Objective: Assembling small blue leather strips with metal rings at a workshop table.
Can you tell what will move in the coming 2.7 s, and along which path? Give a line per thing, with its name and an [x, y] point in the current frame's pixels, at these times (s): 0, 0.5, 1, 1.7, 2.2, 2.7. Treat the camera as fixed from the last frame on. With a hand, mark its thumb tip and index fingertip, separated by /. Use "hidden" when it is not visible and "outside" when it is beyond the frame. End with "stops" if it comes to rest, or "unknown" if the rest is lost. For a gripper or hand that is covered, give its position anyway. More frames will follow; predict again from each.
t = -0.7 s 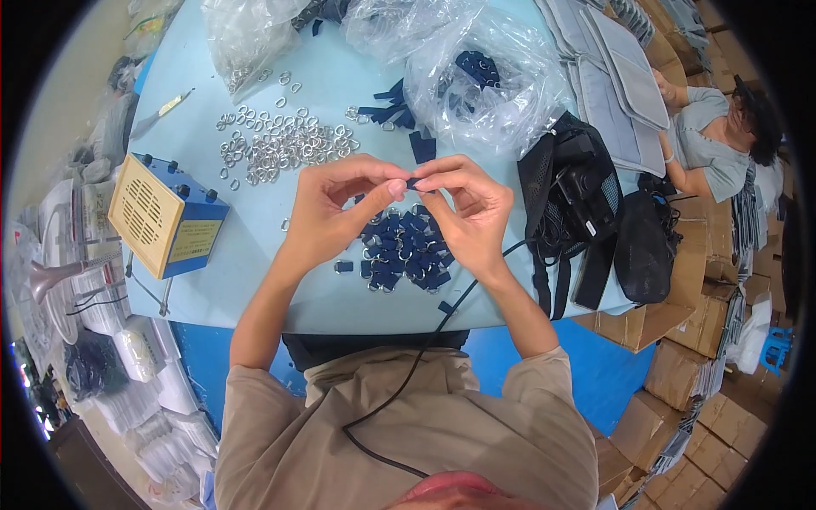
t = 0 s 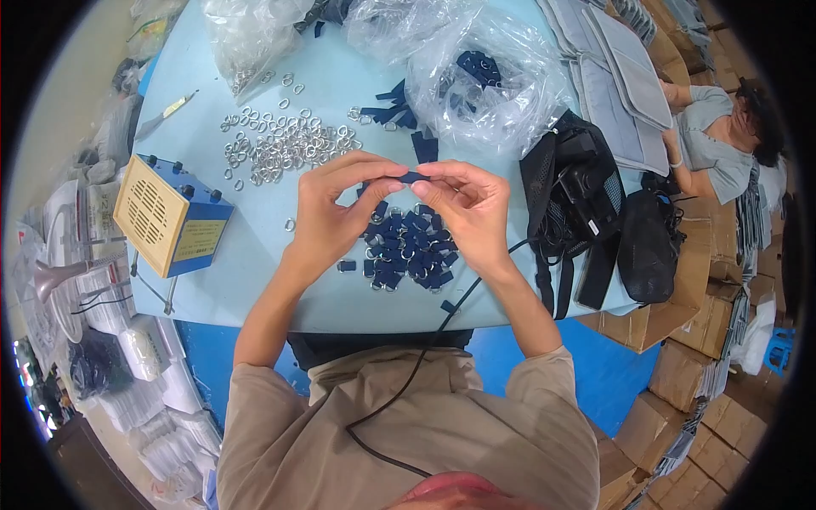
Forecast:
small blue leather strip: [411, 178] [402, 176] [405, 185] [425, 172] [299, 255] [274, 272]
left hand: [393, 187]/[401, 169] [383, 178]/[394, 163] [381, 183]/[397, 170] [408, 186]/[415, 172] [295, 263]/[293, 254] [272, 286]/[271, 276]
right hand: [415, 189]/[418, 169] [412, 190]/[412, 167] [413, 192]/[412, 178] [428, 176]/[426, 167] [358, 160]/[359, 152] [334, 137]/[335, 129]

